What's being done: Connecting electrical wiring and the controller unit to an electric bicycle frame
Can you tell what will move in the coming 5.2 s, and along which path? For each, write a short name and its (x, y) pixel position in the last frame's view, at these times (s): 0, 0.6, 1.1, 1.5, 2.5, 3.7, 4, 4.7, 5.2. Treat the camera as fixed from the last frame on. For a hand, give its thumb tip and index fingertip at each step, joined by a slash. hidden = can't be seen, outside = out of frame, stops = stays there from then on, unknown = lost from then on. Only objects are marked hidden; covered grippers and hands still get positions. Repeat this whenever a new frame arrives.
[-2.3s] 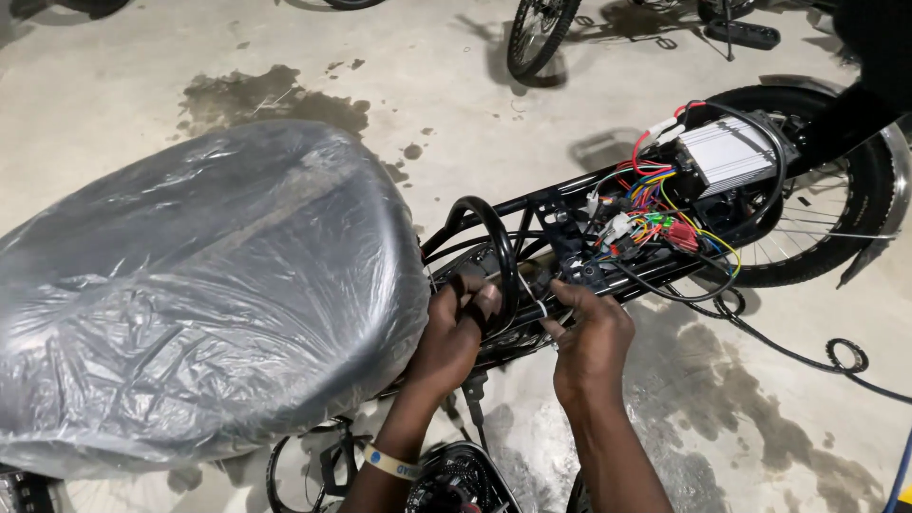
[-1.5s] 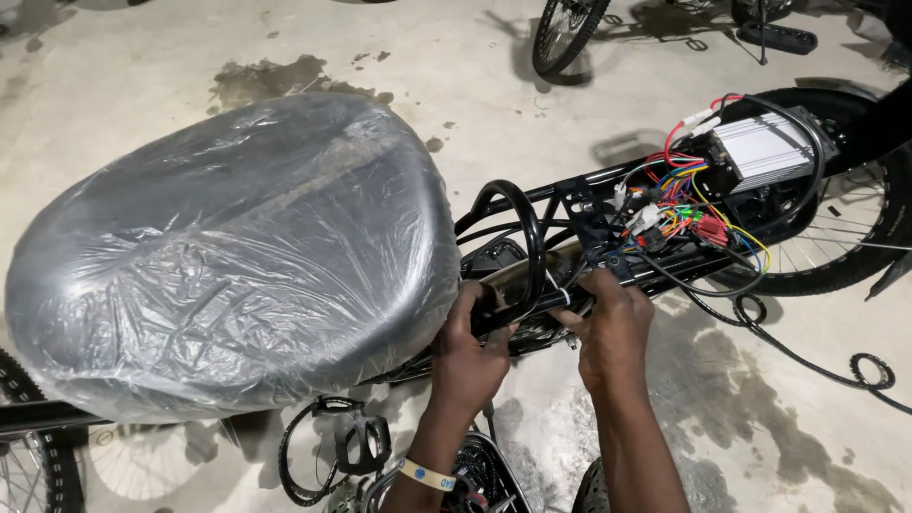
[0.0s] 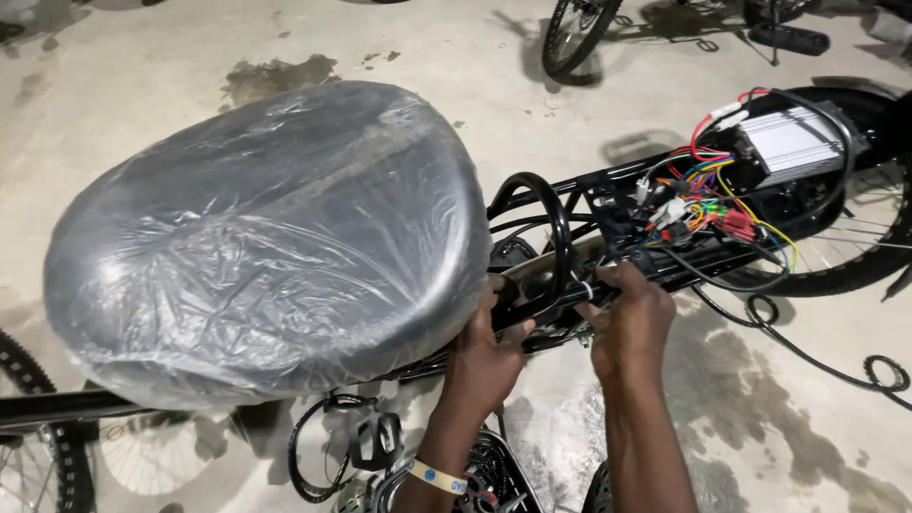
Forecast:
thin black cable: (550, 304) (551, 298) (554, 299) (556, 302) (522, 330) (474, 355) (480, 353) (493, 348) (503, 344)
left hand: (533, 324)/(499, 285) (531, 321)/(519, 301) (543, 338)/(539, 298) (540, 317)/(544, 293) (493, 354)/(481, 290) (425, 367)/(426, 374) (421, 373)/(420, 370) (444, 360)/(438, 346) (473, 333)/(459, 306)
right hand: (603, 265)/(615, 271) (605, 268)/(609, 286) (607, 271)/(603, 274) (602, 265)/(606, 275) (541, 322)/(543, 316) (509, 337)/(501, 331) (510, 336)/(506, 339) (520, 363)/(500, 330) (509, 337)/(500, 336)

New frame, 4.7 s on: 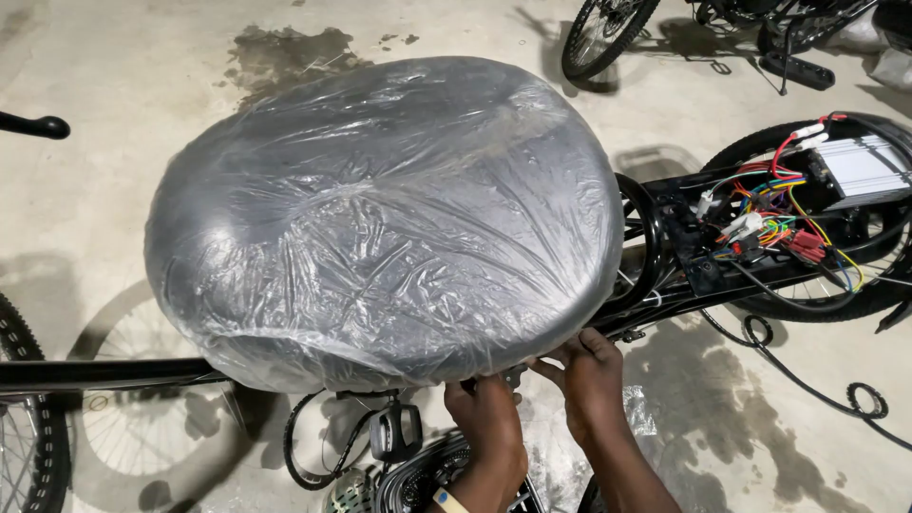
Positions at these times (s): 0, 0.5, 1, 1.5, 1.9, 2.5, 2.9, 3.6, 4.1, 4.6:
left hand: (491, 357)/(480, 341) (523, 331)/(503, 303) (518, 284)/(505, 264) (515, 326)/(514, 312) (519, 345)/(527, 333) (521, 349)/(494, 326) (530, 342)/(498, 324) (528, 341)/(523, 360) (526, 344)/(516, 360) (529, 341)/(525, 348)
right hand: (564, 365)/(546, 331) (559, 338)/(551, 337) (565, 334)/(550, 331) (554, 338)/(547, 326) (556, 351)/(558, 335) (555, 347)/(560, 343) (570, 339)/(574, 342) (569, 343)/(559, 328) (576, 330)/(570, 318) (568, 338)/(575, 352)

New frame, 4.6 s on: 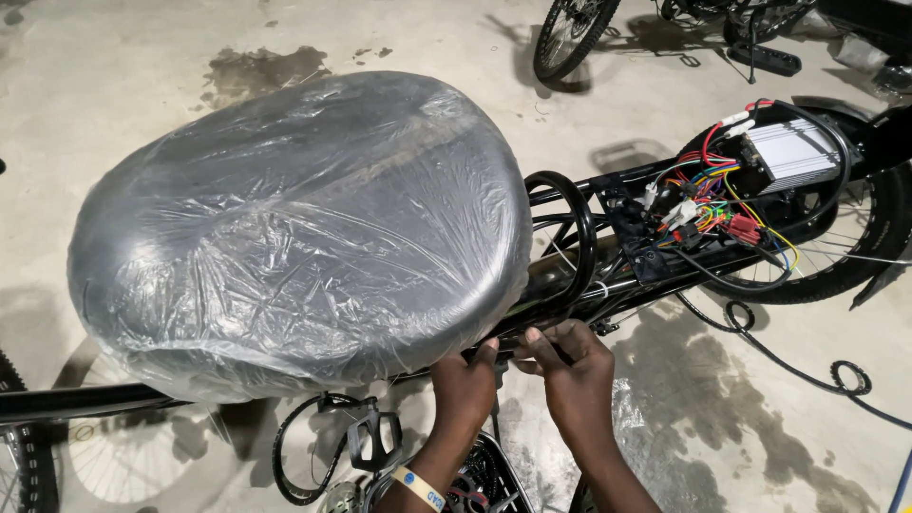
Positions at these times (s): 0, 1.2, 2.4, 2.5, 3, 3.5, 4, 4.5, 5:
thin black cable: (510, 345) hidden (514, 345) (509, 344) (514, 338) (512, 335) (512, 335) (529, 328) (539, 317)
left hand: (495, 339)/(494, 346) (482, 335)/(459, 308) (478, 336)/(451, 310) (477, 339)/(451, 313) (478, 331)/(468, 316) (476, 324)/(460, 305) (478, 331)/(462, 312) (525, 339)/(508, 305) (525, 325)/(521, 300)
right hand: (529, 333)/(537, 346) (519, 338)/(523, 338) (530, 322)/(538, 317) (528, 324)/(538, 334) (560, 325)/(554, 325) (563, 320)/(559, 319) (556, 312)/(568, 309) (559, 311)/(563, 321) (559, 310)/(564, 320)

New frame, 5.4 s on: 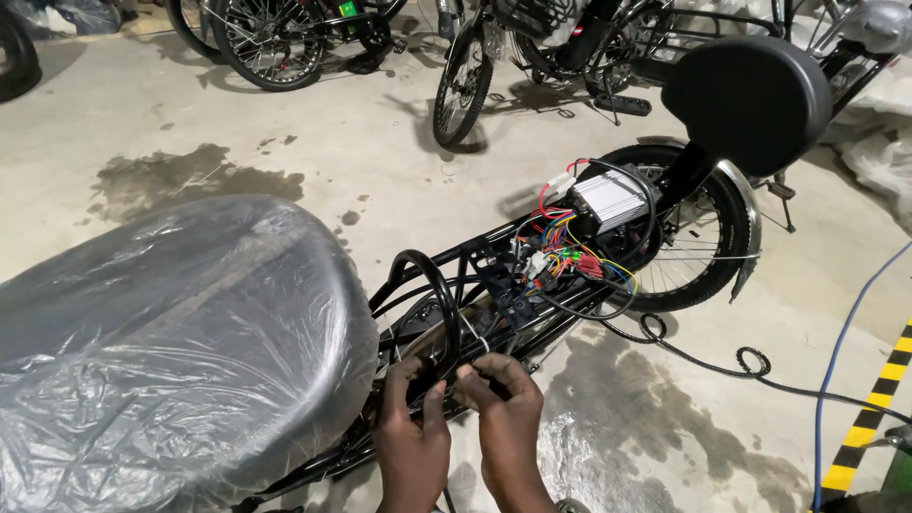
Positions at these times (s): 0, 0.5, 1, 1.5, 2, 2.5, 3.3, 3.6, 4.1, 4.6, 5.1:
bundle of multicolored wires with connectors: (560, 255) (560, 255) (574, 246) (562, 246) (573, 235) (574, 240) (568, 240) (563, 242) stops
left hand: (438, 389)/(421, 364) (544, 278)/(560, 287) (585, 232)/(548, 245) (537, 250)/(536, 253) (555, 241)/(537, 247) (568, 238)/(562, 265) (565, 202)/(548, 234) (543, 218)/(540, 231) (527, 227)/(545, 225) (529, 235)/(529, 219) (521, 215)/(524, 201)
right hand: (462, 374)/(474, 369) (580, 335)/(581, 342) (609, 314)/(610, 321) (619, 287)/(621, 284) (576, 290)/(595, 252) (576, 292)/(595, 255) (576, 293)/(583, 264) (575, 295)/(585, 258) (577, 296)/(569, 261) (571, 300)/(569, 258) (569, 307)/(563, 259)

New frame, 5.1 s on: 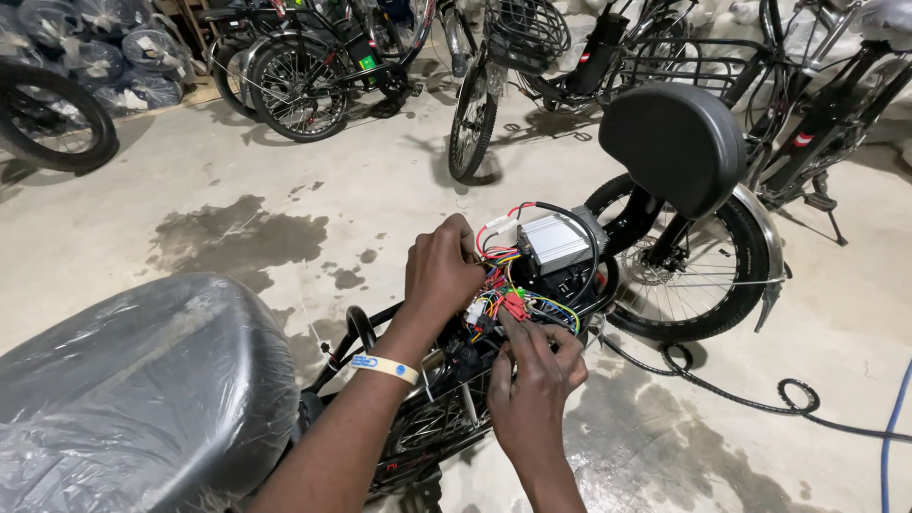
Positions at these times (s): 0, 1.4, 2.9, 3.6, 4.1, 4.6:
left hand: (464, 268)/(466, 255) (461, 283)/(486, 282) (452, 282)/(458, 291) (448, 308)/(463, 305) (448, 313)/(459, 306) (450, 330)/(469, 305)
right hand: (506, 361)/(497, 313) (493, 344)/(489, 321) (493, 342)/(489, 317) (491, 325)/(507, 334) (486, 327)/(507, 324) (482, 330)/(498, 323)

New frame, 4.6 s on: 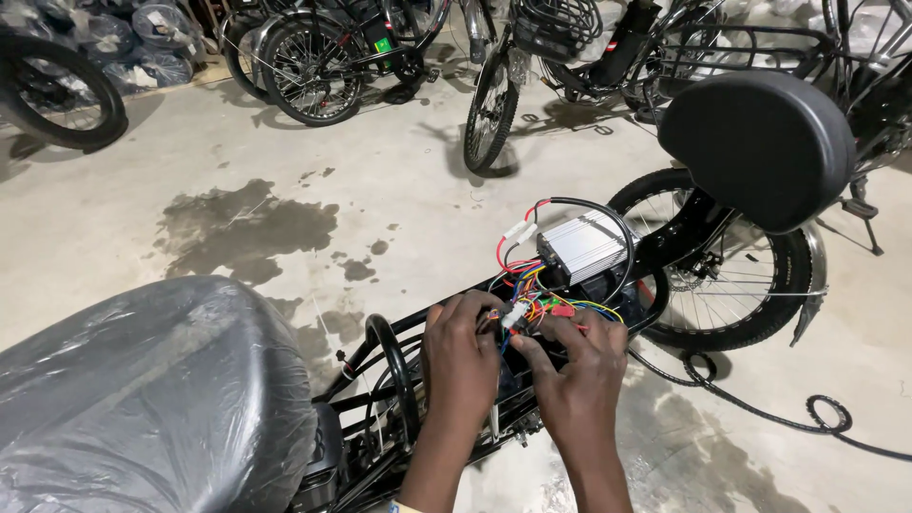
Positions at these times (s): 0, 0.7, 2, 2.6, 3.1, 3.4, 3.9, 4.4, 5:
left hand: (479, 337)/(503, 310) (492, 329)/(513, 306) (475, 360)/(466, 330) (473, 403)/(455, 332) (469, 385)/(464, 346) (465, 398)/(464, 347) (474, 394)/(473, 346) (473, 390)/(468, 336) (480, 390)/(467, 331)
right hand: (516, 338)/(533, 330) (529, 341)/(538, 308) (512, 357)/(513, 354) (516, 361)/(522, 363) (515, 357)/(518, 357) (517, 360)/(522, 360) (519, 358)/(528, 365) (514, 345)/(525, 350) (521, 353)/(524, 345)

